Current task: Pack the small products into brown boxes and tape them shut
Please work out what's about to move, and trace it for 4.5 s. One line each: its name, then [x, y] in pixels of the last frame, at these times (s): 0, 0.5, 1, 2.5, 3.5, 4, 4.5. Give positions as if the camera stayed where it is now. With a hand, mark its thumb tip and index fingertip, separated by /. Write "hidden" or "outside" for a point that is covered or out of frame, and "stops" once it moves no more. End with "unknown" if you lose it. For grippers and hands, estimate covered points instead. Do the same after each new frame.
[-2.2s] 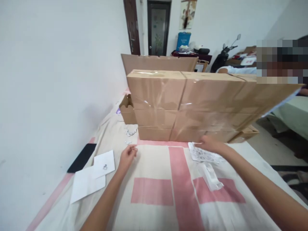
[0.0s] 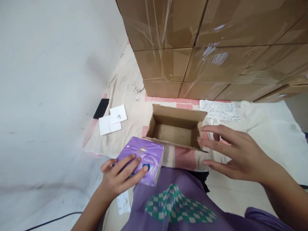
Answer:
small brown cardboard box: [176, 128] [172, 121] [162, 128] [168, 131] [179, 131] [178, 131] [171, 125]
purple tissue pack: [142, 160] [146, 200] [185, 121] [165, 134] hidden hidden [171, 122]
right hand: [205, 157]/[199, 145] [172, 159]/[139, 189] [183, 133]/[179, 102] [173, 138]/[170, 132] [199, 138]/[196, 133] [230, 131]/[223, 135] [223, 132]/[221, 136]

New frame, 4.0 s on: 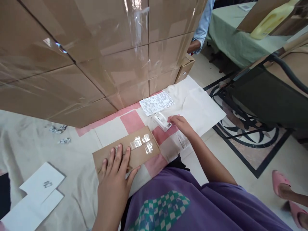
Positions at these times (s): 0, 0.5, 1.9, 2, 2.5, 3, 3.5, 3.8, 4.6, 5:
small brown cardboard box: [127, 153] [111, 158] [111, 158] [111, 158] [111, 158] [111, 158] [115, 156] [119, 152] [116, 146] [113, 148]
strip of clear tape: hidden hidden hidden hidden [154, 170] [134, 164] [131, 140] [133, 141] [131, 139] [113, 157]
left hand: [134, 166]/[128, 148] [180, 163]/[178, 147] [170, 127]/[162, 114] [171, 126]/[162, 115] [155, 178]/[156, 173] [107, 205]/[110, 204] [131, 150]/[128, 146] [133, 148]/[126, 145] [134, 136]/[130, 123] [132, 133]/[131, 125]
right hand: [170, 117]/[168, 122] [167, 120]/[168, 124] [170, 129]/[177, 132] [173, 129]/[179, 134] [159, 179]/[161, 186] [145, 151]/[149, 143] [134, 140]/[130, 123] [136, 139]/[133, 121] [136, 140]/[130, 124] [142, 151]/[135, 151]

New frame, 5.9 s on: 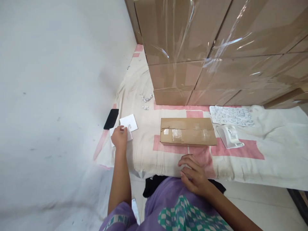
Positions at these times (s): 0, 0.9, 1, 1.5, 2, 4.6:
left hand: [125, 128]/[124, 128] [148, 136]/[147, 136] [148, 136]/[147, 136] [148, 136]/[147, 136] [148, 135]/[147, 136] [145, 127]/[150, 122]
right hand: [183, 171]/[183, 176] [224, 116]/[218, 115] [222, 116]/[216, 115] [214, 116]/[211, 118] [214, 117]/[212, 119] [199, 143]/[196, 144]

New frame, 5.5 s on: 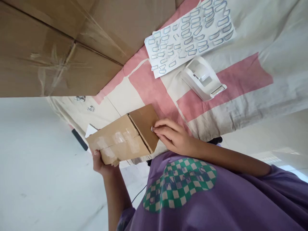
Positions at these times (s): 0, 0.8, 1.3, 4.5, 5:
small brown cardboard box: [124, 138] [120, 145] [115, 151] hidden hidden
small brown cardboard box: hidden hidden hidden [99, 187] [131, 184]
left hand: [98, 151]/[101, 143] [98, 150]/[96, 136] [97, 148]/[97, 135] unknown
right hand: [160, 134]/[153, 135] [161, 141]/[153, 137] [156, 151]/[139, 124] [157, 207]/[142, 183] [187, 209]/[187, 187]

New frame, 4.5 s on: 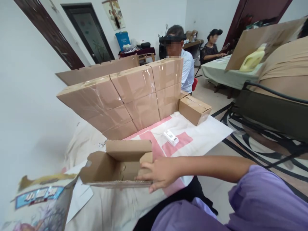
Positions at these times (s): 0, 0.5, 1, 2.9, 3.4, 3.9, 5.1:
small brown cardboard box: [119, 167] [140, 161] [138, 161] [141, 153] [144, 153] [141, 161] [139, 164]
right hand: [148, 195]/[140, 180] [165, 166]/[165, 164] [163, 156]/[165, 158] [158, 148]/[150, 147] [159, 156]/[152, 148] [177, 138]/[175, 133] [171, 135]/[171, 136]

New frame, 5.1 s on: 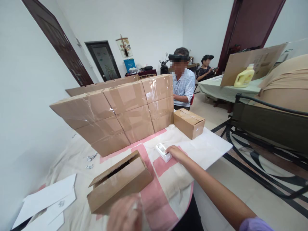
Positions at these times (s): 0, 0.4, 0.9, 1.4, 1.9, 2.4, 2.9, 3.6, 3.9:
strip of clear tape: hidden hidden hidden hidden [169, 157] [161, 175] [136, 193] [116, 169] [117, 168]
right hand: [163, 148]/[164, 150] [162, 148]/[164, 150] [165, 149]/[166, 152] [168, 154]/[171, 158] [168, 154]/[173, 158] [162, 179]/[164, 180] [147, 183]/[151, 185] [126, 162]/[120, 158] [126, 162]/[120, 159]

